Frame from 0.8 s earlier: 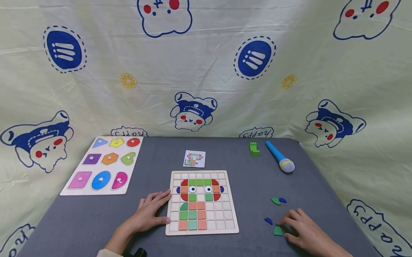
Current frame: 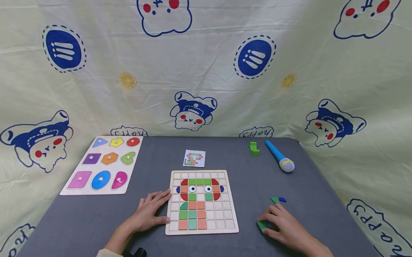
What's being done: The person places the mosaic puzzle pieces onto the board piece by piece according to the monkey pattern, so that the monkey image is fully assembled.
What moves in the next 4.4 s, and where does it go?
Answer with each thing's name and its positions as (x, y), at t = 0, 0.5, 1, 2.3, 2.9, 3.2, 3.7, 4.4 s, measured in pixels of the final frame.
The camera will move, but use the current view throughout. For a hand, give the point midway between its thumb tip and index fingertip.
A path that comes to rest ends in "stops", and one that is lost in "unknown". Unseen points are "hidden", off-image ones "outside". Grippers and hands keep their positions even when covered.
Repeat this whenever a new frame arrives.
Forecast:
green quarter-circle puzzle piece: (262, 226) (219, 215) (210, 213) stops
green quarter-circle puzzle piece: (275, 200) (275, 200) (275, 200) (275, 200) (275, 200) (275, 200) (276, 201) (244, 206)
right hand: (265, 225) (224, 214) (216, 212) (269, 198) (281, 200) (282, 200) (283, 201) (252, 205)

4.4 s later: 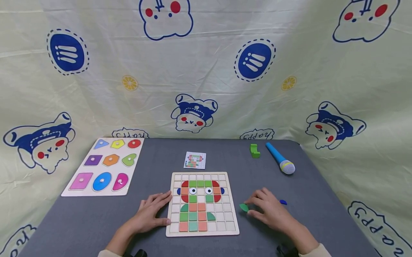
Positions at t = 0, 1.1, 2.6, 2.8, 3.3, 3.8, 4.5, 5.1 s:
green quarter-circle puzzle piece: (244, 208) (176, 227) stops
blue semicircle puzzle piece: (267, 222) (267, 222) (267, 222) (267, 222) (267, 222) (268, 222) (235, 215) (188, 214)
right hand: (252, 207) (186, 225) (232, 216) (253, 219) (271, 219) (272, 220) (240, 214) (194, 213)

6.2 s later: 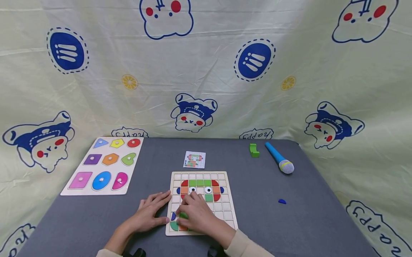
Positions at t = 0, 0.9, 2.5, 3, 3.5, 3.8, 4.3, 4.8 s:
blue semicircle puzzle piece: (282, 201) (282, 201) (282, 202) (279, 202) (279, 201) (275, 201) (232, 206) (188, 207)
right hand: (184, 216) (195, 211) (289, 198) (285, 200) (284, 200) (280, 200) (238, 204) (195, 206)

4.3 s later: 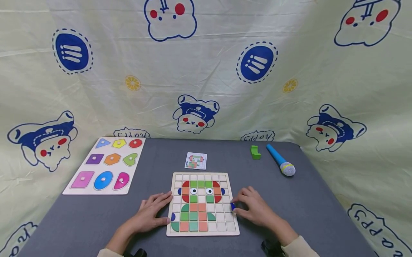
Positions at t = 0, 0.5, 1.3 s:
blue semicircle puzzle piece: (233, 207) (189, 208) hidden
right hand: (239, 205) (196, 207) unknown

